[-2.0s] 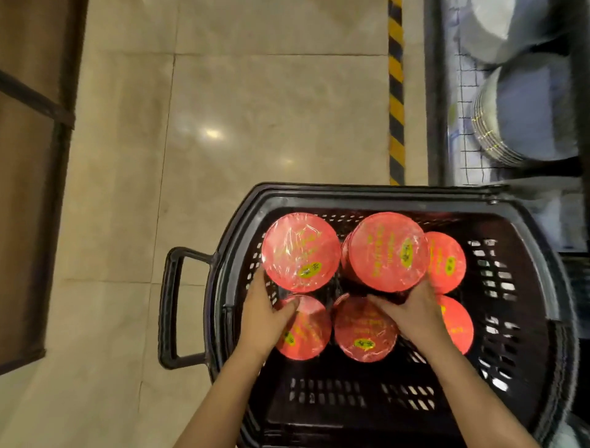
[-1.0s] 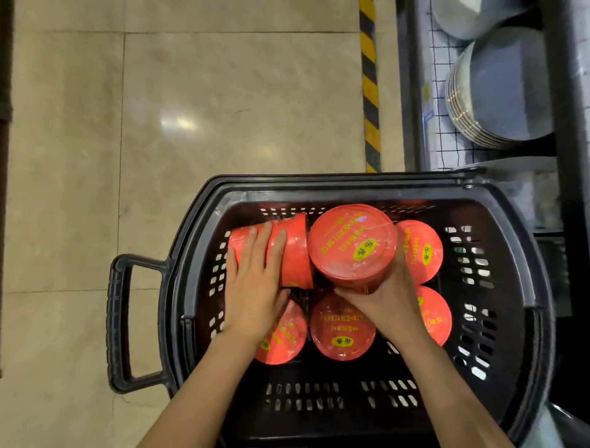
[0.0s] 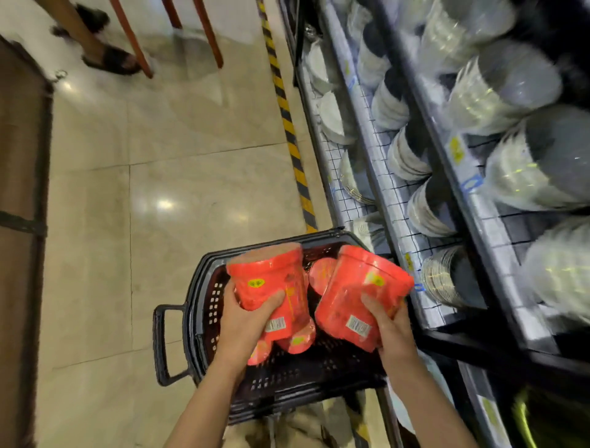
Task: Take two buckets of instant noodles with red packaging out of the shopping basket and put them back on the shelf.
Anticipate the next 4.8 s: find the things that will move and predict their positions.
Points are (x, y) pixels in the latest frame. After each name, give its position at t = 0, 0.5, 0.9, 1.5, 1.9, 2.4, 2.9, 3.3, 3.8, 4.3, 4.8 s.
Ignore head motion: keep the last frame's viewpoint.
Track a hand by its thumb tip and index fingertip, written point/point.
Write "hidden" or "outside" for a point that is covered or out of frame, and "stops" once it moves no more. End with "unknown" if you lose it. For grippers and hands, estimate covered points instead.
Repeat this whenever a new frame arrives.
red instant noodle bucket: (270, 291) outside hidden hidden hidden hidden hidden hidden hidden hidden hidden
red instant noodle bucket: (363, 297) outside hidden hidden hidden hidden hidden hidden hidden hidden hidden
left hand: (286, 293)/(252, 270) outside/(324, 334) unknown
right hand: (353, 297)/(372, 278) outside unknown

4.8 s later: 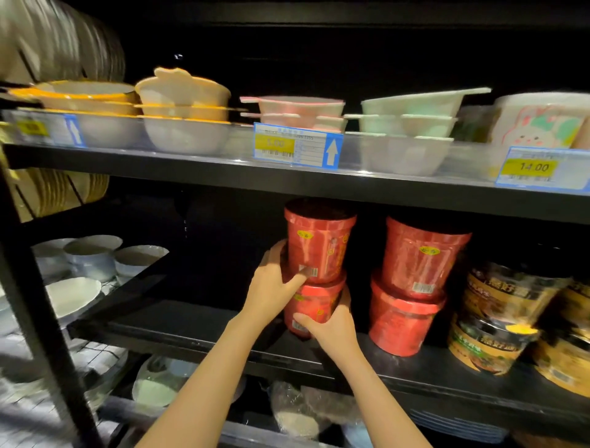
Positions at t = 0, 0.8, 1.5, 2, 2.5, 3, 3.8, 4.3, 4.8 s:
left hand: (313, 268)/(289, 236) outside outside outside outside outside outside outside outside
right hand: (293, 317)/(334, 292) outside outside outside outside outside outside outside outside

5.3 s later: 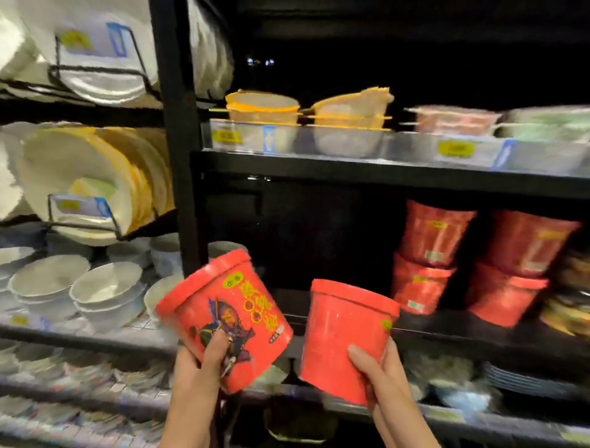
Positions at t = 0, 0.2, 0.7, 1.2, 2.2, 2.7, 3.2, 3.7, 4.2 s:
red instant noodle bucket: (227, 320) (294, 271) (322, 235) (350, 230) (356, 229) stops
red instant noodle bucket: (348, 340) (398, 305) (367, 290) (355, 282) (348, 275) stops
left hand: (235, 337)/(228, 318) (310, 275)/(290, 262) (350, 235)/(317, 221) (380, 236)/(331, 205) (310, 294)/(299, 269) outside outside outside outside
right hand: (348, 374)/(354, 324) (391, 326)/(405, 289) (356, 312)/(383, 269) (342, 290)/(367, 263) (346, 320)/(357, 295) outside outside outside outside

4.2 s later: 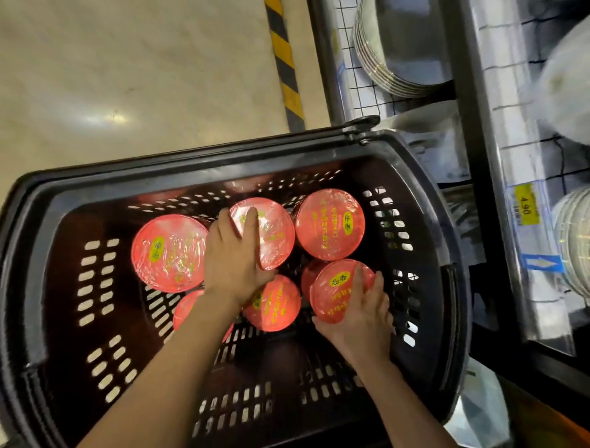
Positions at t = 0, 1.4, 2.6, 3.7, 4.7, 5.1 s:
red instant noodle bucket: (263, 233) (251, 293) hidden hidden hidden hidden
red instant noodle bucket: (342, 291) (331, 317) hidden hidden hidden hidden
left hand: (275, 270)/(249, 207) (278, 298)/(228, 260) unknown
right hand: (309, 316)/(360, 262) (311, 316)/(351, 307) unknown

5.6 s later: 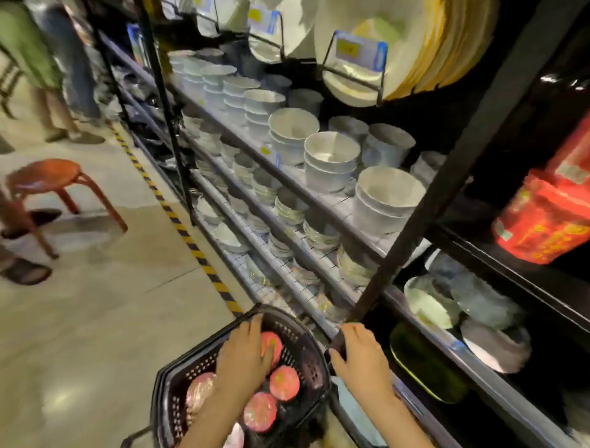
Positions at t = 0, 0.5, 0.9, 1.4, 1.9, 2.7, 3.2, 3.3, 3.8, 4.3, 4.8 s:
red instant noodle bucket: (202, 394) (202, 394) (202, 394) (207, 387) (227, 380) (222, 396) (218, 397) (216, 387) (198, 318) (230, 255) (412, 230)
red instant noodle bucket: (269, 348) (269, 348) (269, 348) (266, 347) (255, 354) (267, 376) (265, 372) (264, 365) (266, 299) (341, 282) (544, 396)
left hand: (271, 370)/(260, 333) (213, 401)/(199, 391) (215, 419)/(197, 416) (217, 403)/(193, 400) (236, 405)/(224, 374) (236, 398)/(202, 401) (228, 388)/(201, 399) (225, 375)/(199, 393) (203, 306)/(191, 316) (206, 249)/(212, 252) (474, 238)/(435, 209)
right hand: (323, 354)/(334, 330) (270, 365)/(270, 352) (275, 375)/(278, 360) (267, 367)/(273, 343) (262, 372)/(261, 337) (257, 386)/(276, 361) (257, 377)/(272, 360) (253, 369)/(271, 353) (259, 299)/(267, 294) (332, 293)/(348, 263) outside/(555, 352)

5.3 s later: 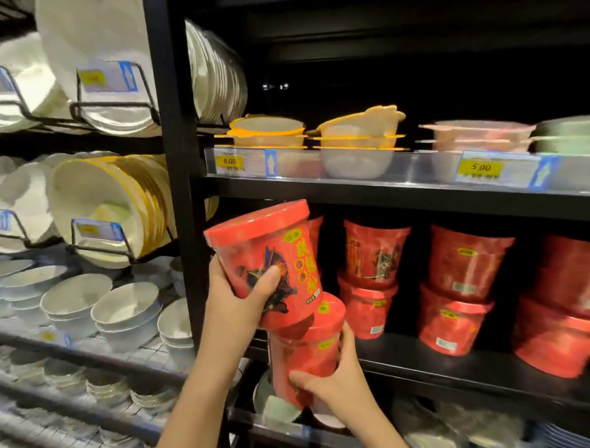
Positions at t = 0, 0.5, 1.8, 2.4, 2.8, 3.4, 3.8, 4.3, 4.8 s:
red instant noodle bucket: (267, 264) (280, 272) (280, 245) (289, 239) (289, 239) hidden hidden hidden hidden
red instant noodle bucket: (306, 349) (291, 335) (283, 296) (279, 290) (279, 290) hidden hidden hidden hidden
left hand: (273, 274)/(247, 246) (304, 278)/(257, 240) (294, 248)/(256, 224) (237, 330)/(225, 300) outside outside outside outside outside
right hand: (286, 383)/(327, 308) (265, 361)/(307, 289) (265, 304)/(289, 295) (269, 361)/(279, 329) outside outside outside outside outside

